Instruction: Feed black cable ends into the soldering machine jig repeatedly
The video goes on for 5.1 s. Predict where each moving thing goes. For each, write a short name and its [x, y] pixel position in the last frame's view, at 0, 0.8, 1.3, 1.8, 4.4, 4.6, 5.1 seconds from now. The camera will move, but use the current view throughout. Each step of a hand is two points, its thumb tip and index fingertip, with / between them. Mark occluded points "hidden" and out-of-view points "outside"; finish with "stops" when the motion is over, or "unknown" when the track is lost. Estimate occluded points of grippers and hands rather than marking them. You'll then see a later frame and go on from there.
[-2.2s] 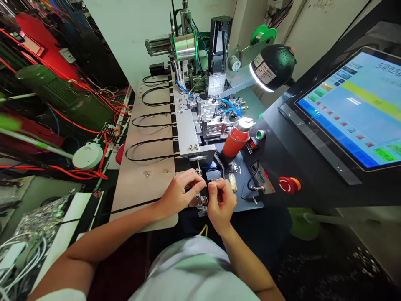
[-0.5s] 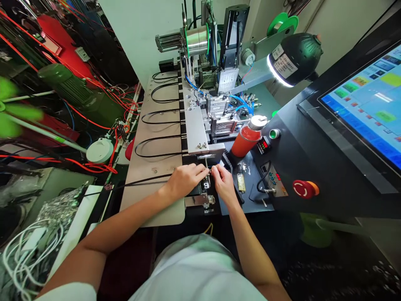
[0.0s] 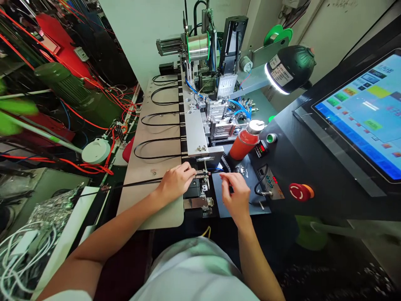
black cable: [128, 185] [126, 186] [134, 185] [134, 183] [122, 184] [118, 183] [124, 187]
left hand: [193, 175]/[193, 177] [192, 174]/[192, 176] [192, 172]/[193, 175] [189, 174]/[193, 170] [175, 188]/[177, 193] [172, 179]/[174, 185] [177, 181]/[178, 185]
right hand: [225, 178]/[218, 177] [258, 203]/[254, 196] [257, 198]/[246, 193] [353, 136]/[339, 127] [316, 130]/[315, 116] [312, 162]/[306, 154] unknown

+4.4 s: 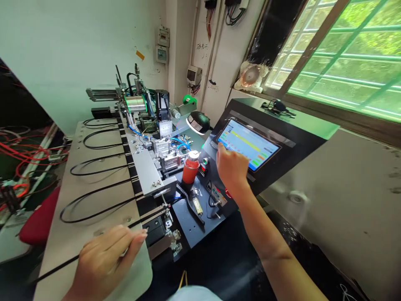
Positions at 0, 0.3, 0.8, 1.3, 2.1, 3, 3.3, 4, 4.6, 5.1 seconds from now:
black cable: [63, 265] [51, 271] [66, 269] [65, 267] hidden hidden [76, 248] [66, 242] [87, 242] [70, 248]
left hand: [141, 234]/[142, 241] [134, 227]/[137, 235] [140, 226]/[141, 232] [139, 226]/[140, 232] unknown
right hand: [222, 155]/[220, 148] [225, 174]/[223, 170] unknown

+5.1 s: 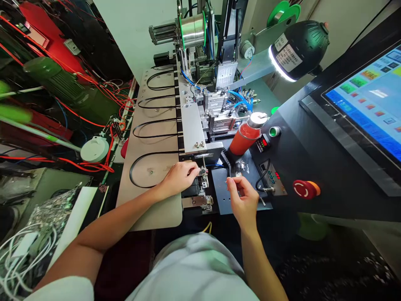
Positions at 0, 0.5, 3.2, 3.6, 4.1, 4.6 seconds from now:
black cable: [130, 173] [130, 173] [129, 150] stops
black cable: hidden hidden [30, 176] [119, 194] [126, 201] [122, 197]
left hand: [198, 169]/[197, 177] [199, 169]/[198, 176] [89, 169]/[92, 167] [207, 181]/[208, 182] [212, 183]/[209, 188] [198, 169]/[198, 175]
right hand: [229, 179]/[228, 188] [211, 168]/[212, 178] unknown

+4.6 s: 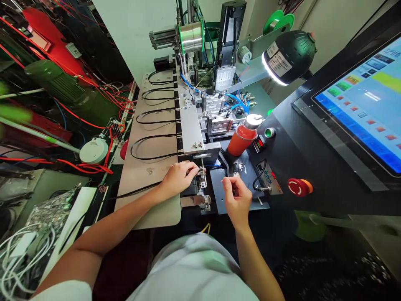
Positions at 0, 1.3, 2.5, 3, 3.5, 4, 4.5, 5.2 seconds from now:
black cable: [122, 196] [122, 191] [106, 168] [112, 163] [119, 157] [129, 174] [136, 177] [128, 173]
left hand: [196, 169]/[197, 175] [198, 174]/[200, 173] [140, 164]/[142, 170] unknown
right hand: [225, 179]/[223, 187] [207, 166]/[209, 176] [256, 196]/[246, 196] [242, 189]/[233, 193] [235, 191]/[228, 195] [210, 186]/[208, 190] [219, 181]/[216, 187] [218, 179]/[217, 186]

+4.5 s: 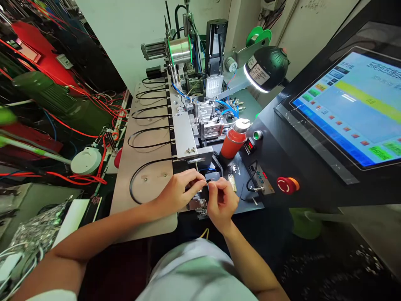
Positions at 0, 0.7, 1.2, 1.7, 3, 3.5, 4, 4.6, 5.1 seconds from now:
black cable: [130, 186] [123, 182] [123, 182] [117, 177] [123, 159] stops
black cable: hidden hidden hidden hidden hidden outside [113, 201] [118, 214] [117, 203]
left hand: [205, 182]/[204, 188] [193, 174]/[193, 180] [194, 173]/[194, 179] [192, 179]/[196, 177] [89, 199]/[86, 202] [64, 190]/[67, 189] [203, 186]/[203, 190] [206, 185]/[204, 192] [192, 174]/[193, 180]
right hand: [212, 184]/[210, 190] [213, 182]/[212, 189] [201, 170]/[203, 179] [201, 170]/[203, 179] unknown

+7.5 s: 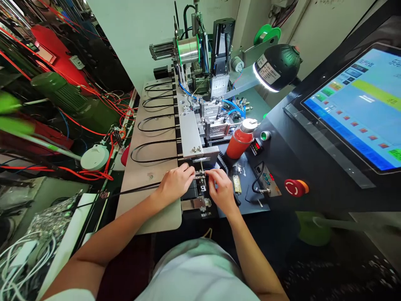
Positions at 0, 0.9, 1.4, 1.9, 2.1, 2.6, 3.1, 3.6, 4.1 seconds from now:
black cable: [125, 191] [119, 194] [79, 173] [52, 178] [80, 180] [130, 179] [139, 183] [130, 178] [130, 178]
left hand: [193, 176]/[191, 177] [192, 174]/[190, 174] [58, 178]/[63, 179] outside [124, 172]/[135, 168] [208, 186]/[206, 190] [210, 183]/[208, 190] [198, 172]/[198, 181] [199, 172]/[198, 180]
right hand: [213, 176]/[204, 173] [238, 189]/[233, 187] [234, 201]/[231, 194] [224, 196]/[221, 191] [218, 194]/[213, 194] [213, 187]/[211, 192] [216, 183]/[213, 188] [222, 180]/[220, 188] [210, 170]/[211, 180]

